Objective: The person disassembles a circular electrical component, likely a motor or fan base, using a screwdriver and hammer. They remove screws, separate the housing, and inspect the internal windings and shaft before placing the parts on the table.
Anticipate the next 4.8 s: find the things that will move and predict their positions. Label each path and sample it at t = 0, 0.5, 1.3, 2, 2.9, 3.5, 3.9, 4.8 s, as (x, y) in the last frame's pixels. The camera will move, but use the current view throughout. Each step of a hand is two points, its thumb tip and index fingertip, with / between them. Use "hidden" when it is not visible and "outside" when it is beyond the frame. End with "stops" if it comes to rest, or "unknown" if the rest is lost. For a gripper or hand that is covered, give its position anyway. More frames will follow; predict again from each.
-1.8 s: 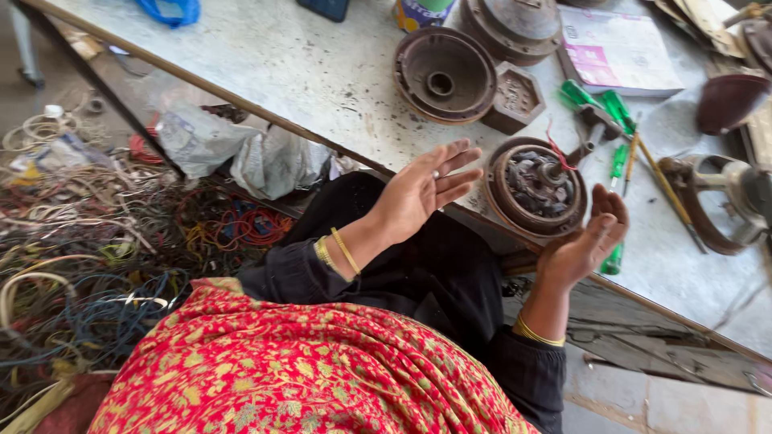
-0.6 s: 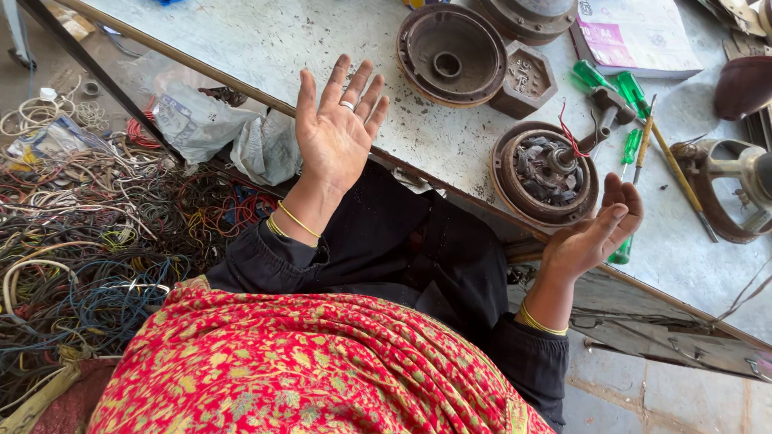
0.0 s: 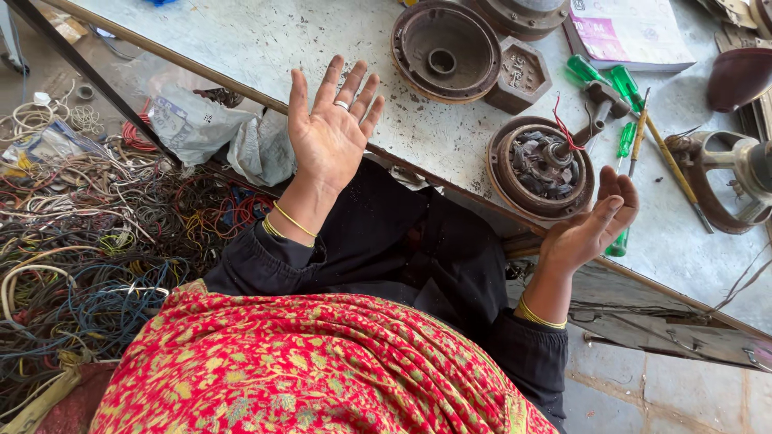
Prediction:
left hand: (291, 77)/(341, 54) (293, 77)/(343, 53) (304, 79)/(353, 53) (413, 207)/(437, 204) (405, 233)/(401, 225) (423, 243)/(424, 241) (400, 260)/(395, 243) (394, 241)/(396, 228)
right hand: (621, 202)/(624, 180) (622, 201)/(625, 180) (625, 198)/(630, 178) (633, 228)/(633, 198) (458, 264)/(461, 250) (486, 262)/(485, 252) (462, 291)/(471, 269) (478, 264)/(488, 251)

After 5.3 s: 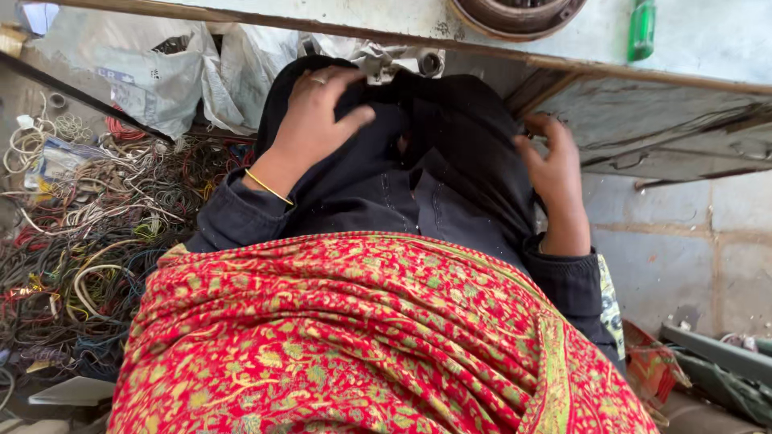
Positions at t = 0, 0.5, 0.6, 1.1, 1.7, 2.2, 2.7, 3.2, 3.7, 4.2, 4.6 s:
left hand: (363, 122)/(354, 86) (369, 115)/(381, 107) (372, 120)/(372, 120) (340, 123)/(340, 103) (377, 154)/(378, 136) (389, 189)/(381, 175) (413, 168)/(406, 171) (410, 180)/(400, 177) (408, 184)/(398, 182) (399, 190)/(392, 189) (401, 188)/(395, 187)
right hand: (511, 144)/(522, 121) (504, 135)/(507, 127) (476, 148)/(478, 141) (465, 158)/(468, 135) (484, 136)/(489, 118) (484, 145)/(486, 133) (486, 149)/(486, 139) (484, 143)/(482, 137) (477, 146)/(476, 142) stops

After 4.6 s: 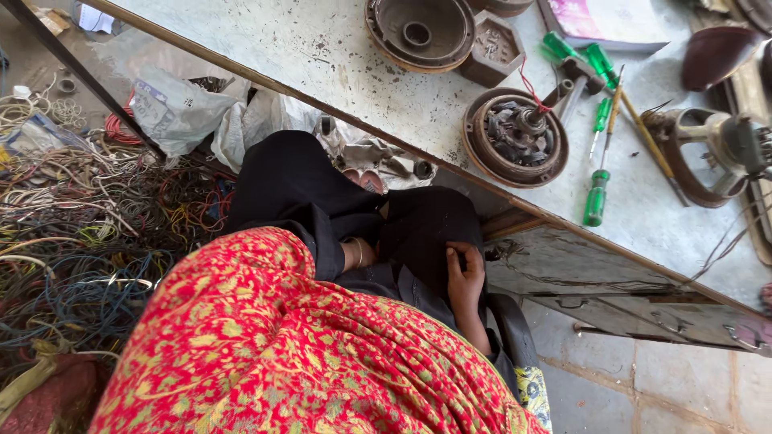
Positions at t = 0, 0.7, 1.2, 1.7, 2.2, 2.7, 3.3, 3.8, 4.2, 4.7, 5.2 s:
left hand: (376, 261)/(371, 258) (380, 258)/(375, 256) (380, 257)/(377, 255) (386, 251)/(387, 250) (425, 233)/(422, 229) (432, 219)/(430, 215) (444, 211)/(465, 192) (419, 146)/(430, 128) (416, 130)/(405, 78) (436, 99)/(435, 57) (476, 116)/(478, 90)
right hand: (451, 248)/(451, 246) (450, 246)/(450, 244) (452, 247)/(452, 246) (459, 243)/(459, 239) (458, 262)/(458, 258) (461, 266)/(459, 262) stops

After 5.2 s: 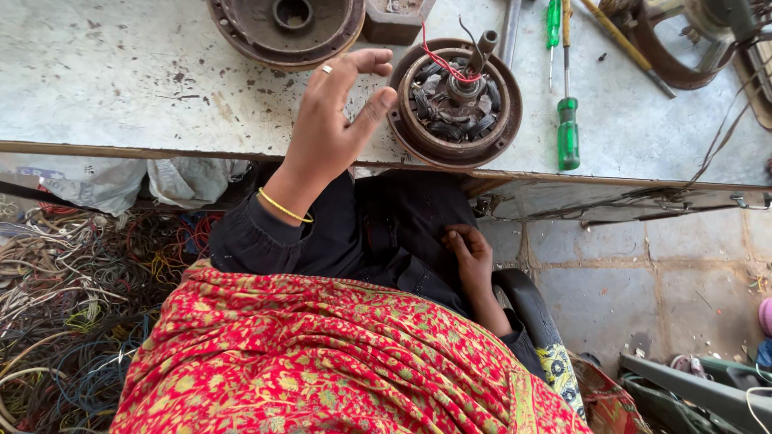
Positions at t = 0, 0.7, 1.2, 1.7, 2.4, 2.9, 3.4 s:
round brown metal motor cover: (287, 19) (287, 19) (287, 19) (287, 19) (287, 19) (287, 19) outside
left hand: (396, 97)/(388, 60) (386, 106)/(391, 80) (389, 107)/(392, 84) (382, 101)/(381, 71) (389, 104)/(390, 80) (249, 53)/(176, 12) (221, 15)/(244, 9)
right hand: (453, 234)/(448, 229) (455, 231)/(451, 228) (455, 231)/(449, 228) (453, 229)/(448, 225) (454, 224)/(448, 221) (450, 222)/(445, 217) (445, 217)/(440, 213)

